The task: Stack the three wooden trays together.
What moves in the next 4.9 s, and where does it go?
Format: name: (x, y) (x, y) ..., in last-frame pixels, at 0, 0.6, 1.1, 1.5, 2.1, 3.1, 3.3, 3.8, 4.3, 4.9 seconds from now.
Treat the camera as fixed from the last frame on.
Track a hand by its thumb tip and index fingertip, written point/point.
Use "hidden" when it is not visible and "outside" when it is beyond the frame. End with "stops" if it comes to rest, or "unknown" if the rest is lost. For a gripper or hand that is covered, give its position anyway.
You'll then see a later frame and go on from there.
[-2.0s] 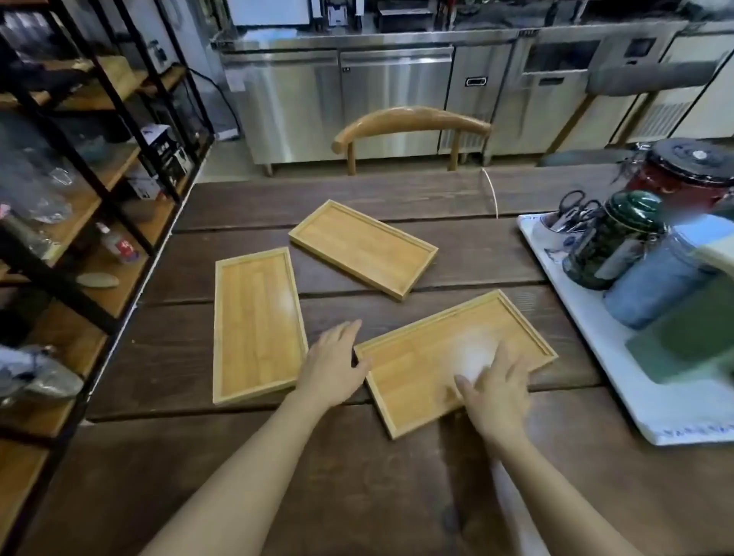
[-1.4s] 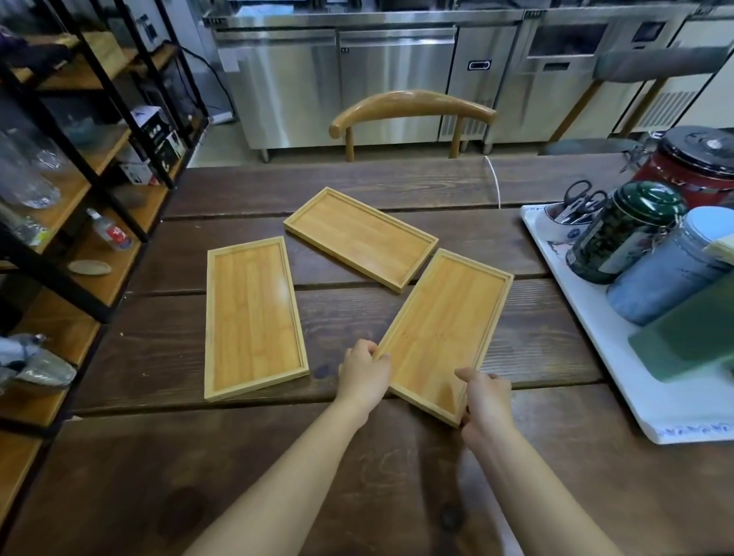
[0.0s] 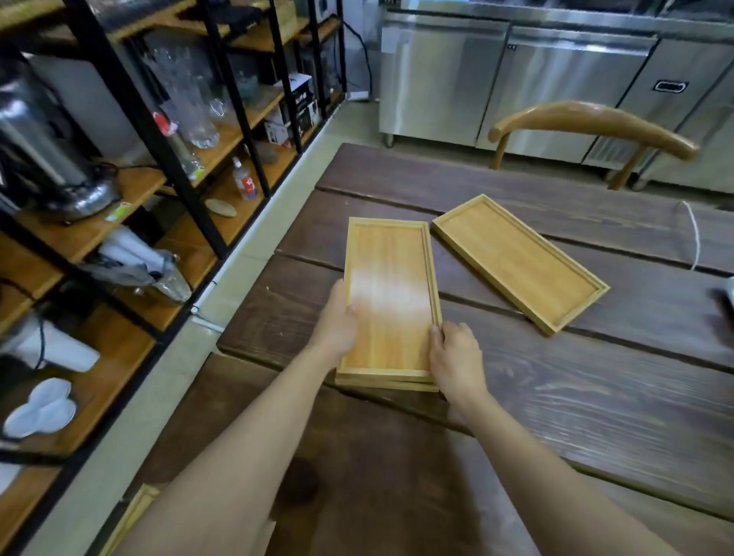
rectangular wooden tray: (390, 295) (383, 305) (396, 301) (396, 301) (396, 301) (396, 301) (396, 301) (390, 298) (391, 302) (400, 306)
rectangular wooden tray: (518, 261) (518, 261) (512, 261) (498, 282) (524, 290) (395, 290) (396, 291) (389, 288) (390, 292) (400, 295)
left hand: (351, 300)/(357, 280) (354, 307)/(343, 292) (476, 289)/(469, 280) (489, 318)/(469, 284) (504, 312)/(496, 311) (358, 306)/(343, 294) (363, 305)/(354, 292) (358, 307)/(348, 291) (374, 298)/(348, 306) (382, 306)/(365, 311)
right hand: (436, 322)/(433, 333) (476, 318)/(484, 305) (522, 319)/(527, 322) (539, 307)/(541, 294) (583, 313)/(580, 332) (441, 304)/(447, 311) (440, 310)/(448, 308) (419, 332)/(422, 303) (427, 326)/(422, 313) (429, 319)/(428, 307)

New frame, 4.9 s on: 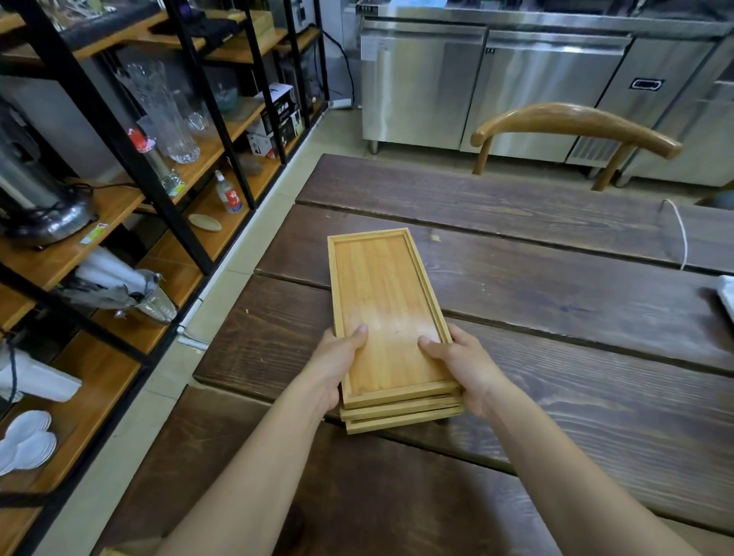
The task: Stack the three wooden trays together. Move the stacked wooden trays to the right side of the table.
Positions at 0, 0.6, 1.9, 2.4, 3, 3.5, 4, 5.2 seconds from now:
rectangular wooden tray: (389, 323) (558, 365) outside outside outside outside outside outside
rectangular wooden tray: (388, 312) (572, 354) outside outside outside outside outside outside
rectangular wooden tray: (390, 334) (560, 376) outside outside outside outside outside outside
left hand: (369, 325)/(352, 330) (529, 364)/(506, 347) (727, 445)/(671, 387) outside/(675, 393) outside/(674, 397) (730, 467)/(673, 398) (731, 470)/(677, 400) (728, 478)/(672, 402)
right hand: (418, 338)/(417, 323) (604, 394)/(592, 383) outside outside outside outside outside outside

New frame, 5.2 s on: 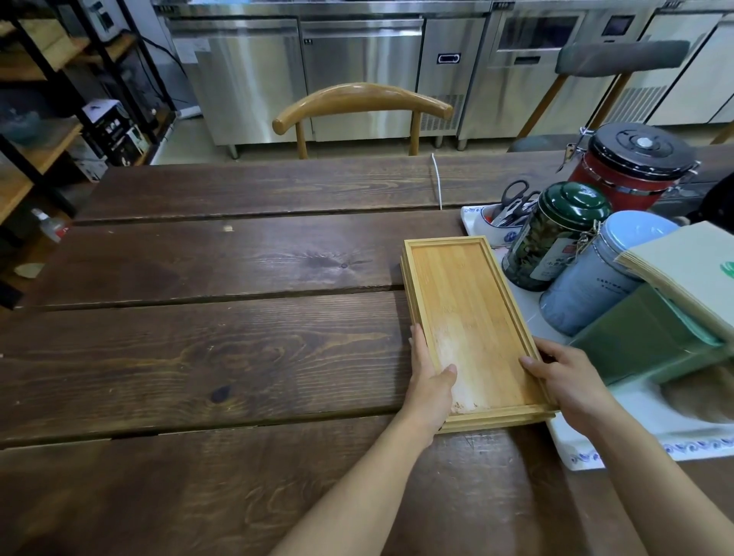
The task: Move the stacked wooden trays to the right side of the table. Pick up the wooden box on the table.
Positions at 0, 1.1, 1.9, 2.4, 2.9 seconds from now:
rectangular wooden tray: (471, 330) (483, 354) hidden hidden hidden
rectangular wooden tray: (473, 322) (485, 345) hidden hidden hidden
rectangular wooden tray: (469, 338) (480, 365) hidden hidden hidden
left hand: (451, 364)/(415, 319) (174, 383)/(162, 346) outside outside outside
right hand: (522, 357)/(514, 341) (337, 369)/(357, 329) outside outside outside

